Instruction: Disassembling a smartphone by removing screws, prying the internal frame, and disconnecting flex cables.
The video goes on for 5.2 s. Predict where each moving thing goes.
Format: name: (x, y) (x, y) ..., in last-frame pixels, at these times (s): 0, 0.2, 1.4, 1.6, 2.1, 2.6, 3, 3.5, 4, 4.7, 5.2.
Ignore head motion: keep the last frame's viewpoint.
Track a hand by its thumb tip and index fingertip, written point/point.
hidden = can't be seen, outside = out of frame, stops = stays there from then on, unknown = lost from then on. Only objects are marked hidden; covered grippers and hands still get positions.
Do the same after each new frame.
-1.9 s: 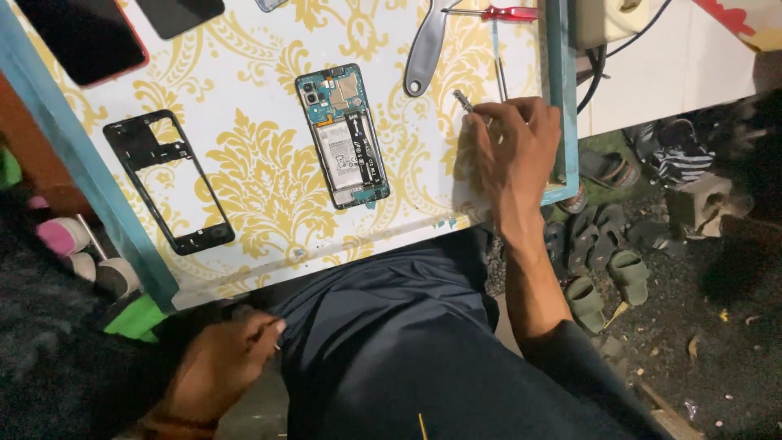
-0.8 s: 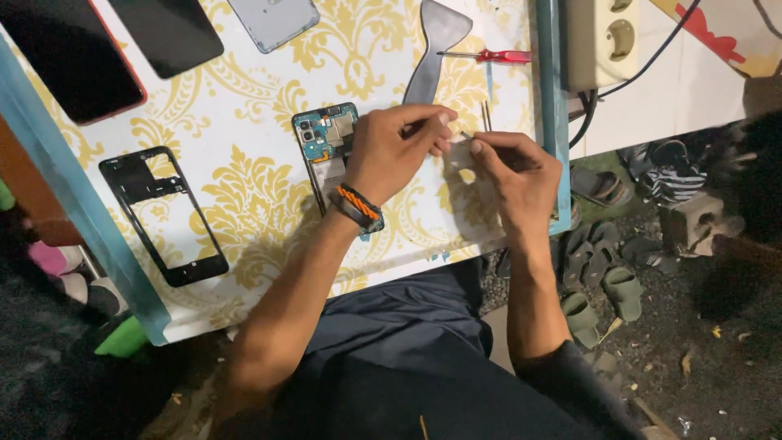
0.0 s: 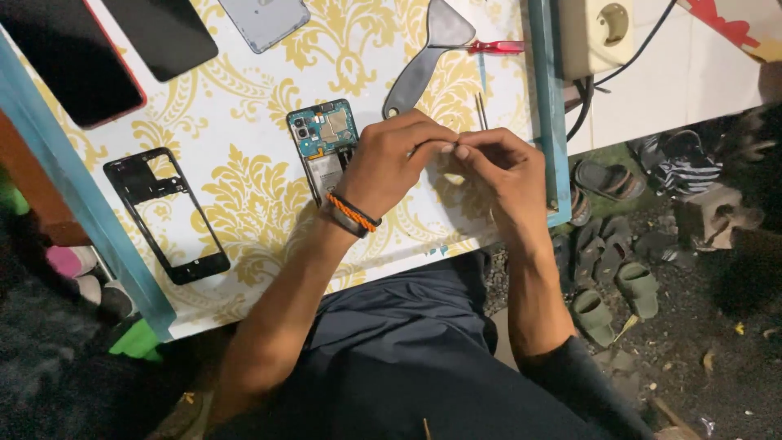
yellow-handled screwdriver: (483, 112) (483, 112) (483, 112) (483, 112) (483, 112) (483, 112) (483, 112) (518, 145) (472, 184) (464, 225) (459, 216)
small grey magnet bar: (455, 144) (450, 142) (435, 123) (412, 114) (420, 126) (399, 108) (416, 97) (451, 109) (458, 168) (440, 179) (436, 183)
left hand: (445, 137)/(461, 136) (442, 134)/(455, 134) (418, 113)/(425, 110) (397, 106)/(403, 103) (407, 118)/(415, 116) (386, 102)/(390, 99) (407, 95)/(410, 91) (437, 103)/(443, 99) (447, 155)/(441, 119) (442, 169)/(441, 143) (446, 174)/(443, 150)
right hand: (450, 149)/(457, 141) (450, 145)/(454, 137) (450, 130)/(452, 122) (462, 126)/(461, 121) (455, 133)/(449, 114) (453, 130)/(453, 122) (467, 126)/(468, 119) (505, 139)/(513, 124) (472, 168)/(493, 137) (458, 182)/(481, 160) (475, 182)/(496, 183)

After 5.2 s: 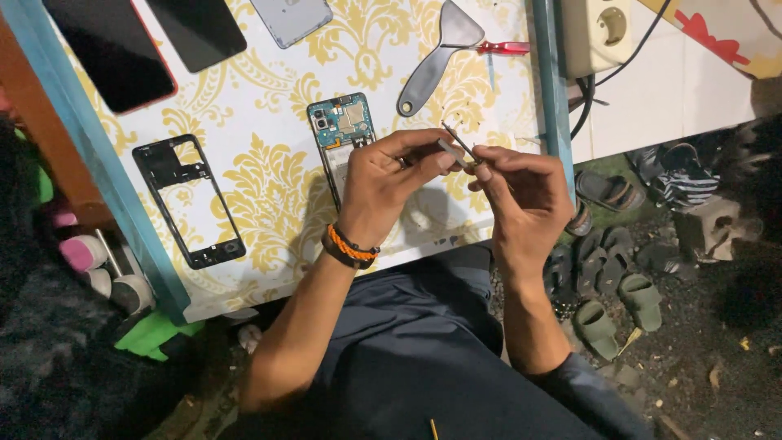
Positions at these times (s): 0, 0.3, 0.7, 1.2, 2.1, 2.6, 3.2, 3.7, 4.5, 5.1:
yellow-handled screwdriver: (477, 160) (474, 173) (452, 177) (428, 193) (469, 178) (450, 160) (464, 147) (405, 172) stops
small red screwdriver: (497, 48) (497, 48) (497, 48) (497, 48) (497, 48) (497, 48) (497, 48) (466, 103) (420, 183) (404, 192)
small grey magnet bar: (451, 150) (454, 156) (438, 158) (423, 180) (482, 168) (483, 139) (496, 120) (484, 127) stops
left hand: (456, 155)/(453, 134) (459, 159)/(456, 140) (444, 164)/(440, 140) (432, 189)/(429, 166) (439, 239)/(440, 214) (485, 392)/(523, 340) (459, 422)/(510, 426) (313, 201)/(313, 182) (361, 197)/(360, 155) (362, 198)/(352, 158)
right hand: (483, 163)/(503, 164) (474, 170)/(491, 171) (462, 178)/(487, 165) (454, 193)/(474, 186) (532, 175)/(543, 172) (537, 159)/(542, 159) (507, 149)/(525, 149) unknown

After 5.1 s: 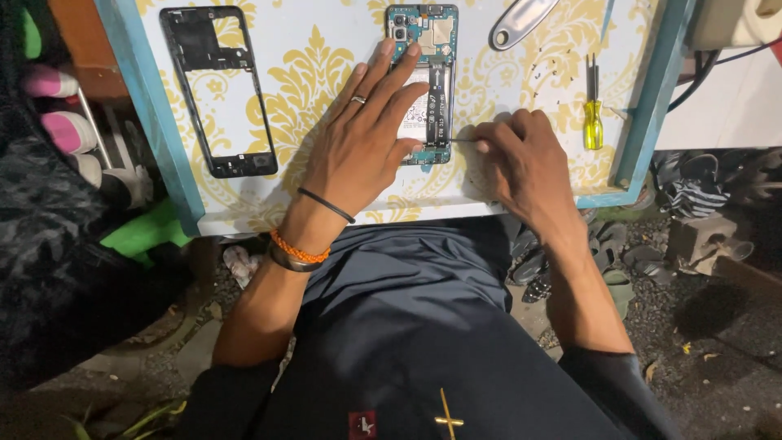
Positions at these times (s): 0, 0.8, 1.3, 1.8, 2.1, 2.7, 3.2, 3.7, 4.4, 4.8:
small red screwdriver: (474, 141) (476, 132) (470, 136) (464, 138) (456, 148) (466, 140) (506, 115) (472, 71) (477, 70) (466, 67)
left hand: (422, 137)/(428, 86) (416, 137)/(429, 87) (413, 140)/(428, 88) (412, 141)/(427, 89) (413, 139)/(427, 88) (412, 140)/(426, 97) (412, 137)/(432, 112) (403, 137)/(429, 120) (379, 133)/(428, 128) (368, 133)/(429, 126)
right hand: (484, 144)/(476, 135) (495, 138)/(490, 129) (490, 137)/(487, 131) (476, 139)/(475, 134) (476, 148)/(466, 147) (481, 136)/(477, 136) (519, 111)/(514, 113) (475, 70)/(469, 67) (480, 77)/(475, 61) (495, 113)/(464, 62)

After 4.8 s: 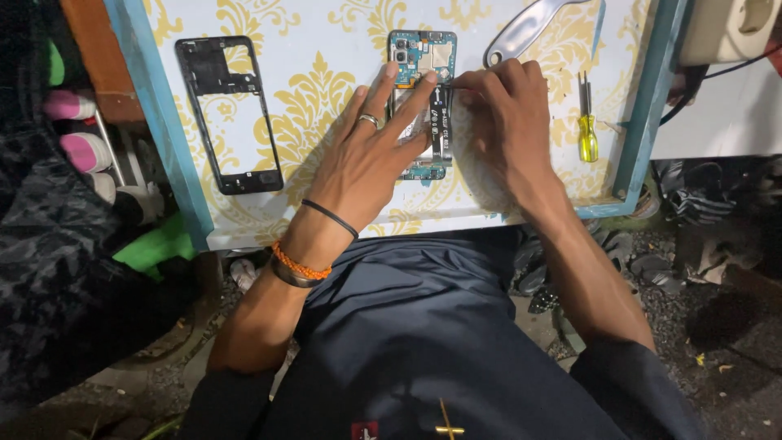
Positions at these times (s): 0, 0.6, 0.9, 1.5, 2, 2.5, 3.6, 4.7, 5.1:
small red screwdriver: (457, 87) (456, 87) (476, 103) (469, 119) (513, 172) (516, 237) (560, 232) (478, 197) (473, 206)
black flex cable: (441, 122) (441, 122) (441, 122) (455, 113) (486, 193) (512, 220) (476, 239) (471, 210) (464, 219)
left hand: (367, 148)/(426, 141) (375, 148)/(428, 138) (378, 150)/(419, 149) (386, 145)/(440, 135) (408, 154)/(424, 130) (457, 202)/(468, 197) (444, 226)/(461, 221) (452, 216)/(458, 213) (448, 222)/(454, 221)
right hand: (489, 127)/(457, 80) (481, 122)/(463, 87) (467, 114)/(472, 96) (449, 93)/(444, 80) (466, 178)/(458, 155) (474, 208)/(477, 200) (485, 238)/(486, 234) (499, 205)/(480, 238) (494, 208)/(484, 252)

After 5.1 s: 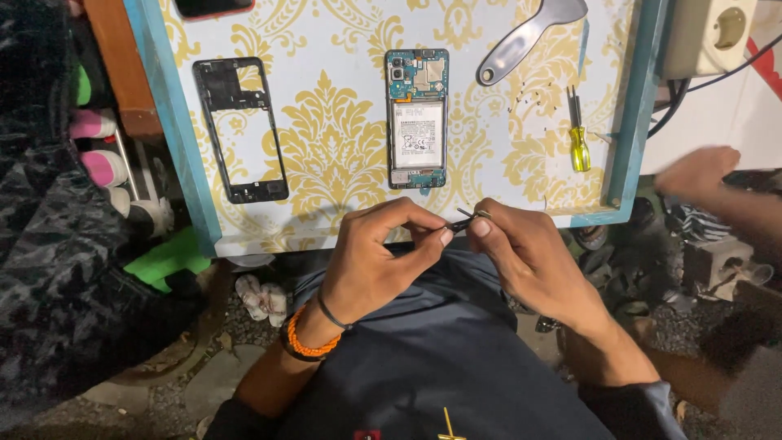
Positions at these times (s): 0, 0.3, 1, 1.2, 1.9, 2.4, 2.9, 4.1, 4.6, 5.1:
small red screwdriver: (468, 214) (472, 220) (470, 228) (469, 227) hidden hidden hidden hidden hidden (502, 209)
black flex cable: (459, 226) (460, 231) (460, 236) (459, 238) (456, 239) (458, 241) (457, 241) (455, 241) (459, 244) (459, 236)
right hand: (487, 215)/(479, 257) (486, 224)/(485, 264) (482, 227)/(494, 276) (481, 229)/(489, 273) (480, 234)/(489, 278) (480, 235)/(486, 279) (476, 239)/(495, 277) (475, 238)/(492, 285) (481, 248)/(495, 293) (495, 230)/(478, 230)

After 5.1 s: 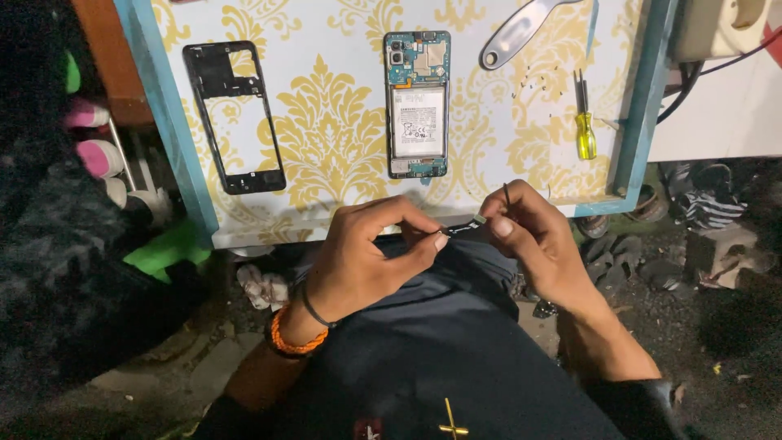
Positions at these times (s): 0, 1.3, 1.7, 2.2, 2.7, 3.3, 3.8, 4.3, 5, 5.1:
small red screwdriver: (507, 199) hidden hidden hidden hidden hidden (451, 211) (473, 180) hidden hidden
black flex cable: (463, 227) (457, 228) (458, 227) (457, 231) (456, 232) (454, 227) (443, 180) (444, 174) (443, 93) (440, 92)
left hand: (440, 233)/(440, 229) (441, 232)/(442, 230) (448, 235)/(445, 234) (447, 234)/(445, 235) (444, 234)/(443, 234) (444, 235)/(442, 233) (436, 185)/(436, 184) (450, 179)/(440, 179) (423, 113)/(412, 112) (421, 110)/(413, 110)
right hand: (500, 221)/(482, 221) (475, 224)/(493, 261) (478, 222)/(491, 266) (481, 224)/(475, 265) (474, 226)/(495, 273) (475, 223)/(488, 264) (467, 209)/(464, 242) (450, 210)/(454, 210) (453, 113)/(440, 141) (452, 104)/(443, 139)

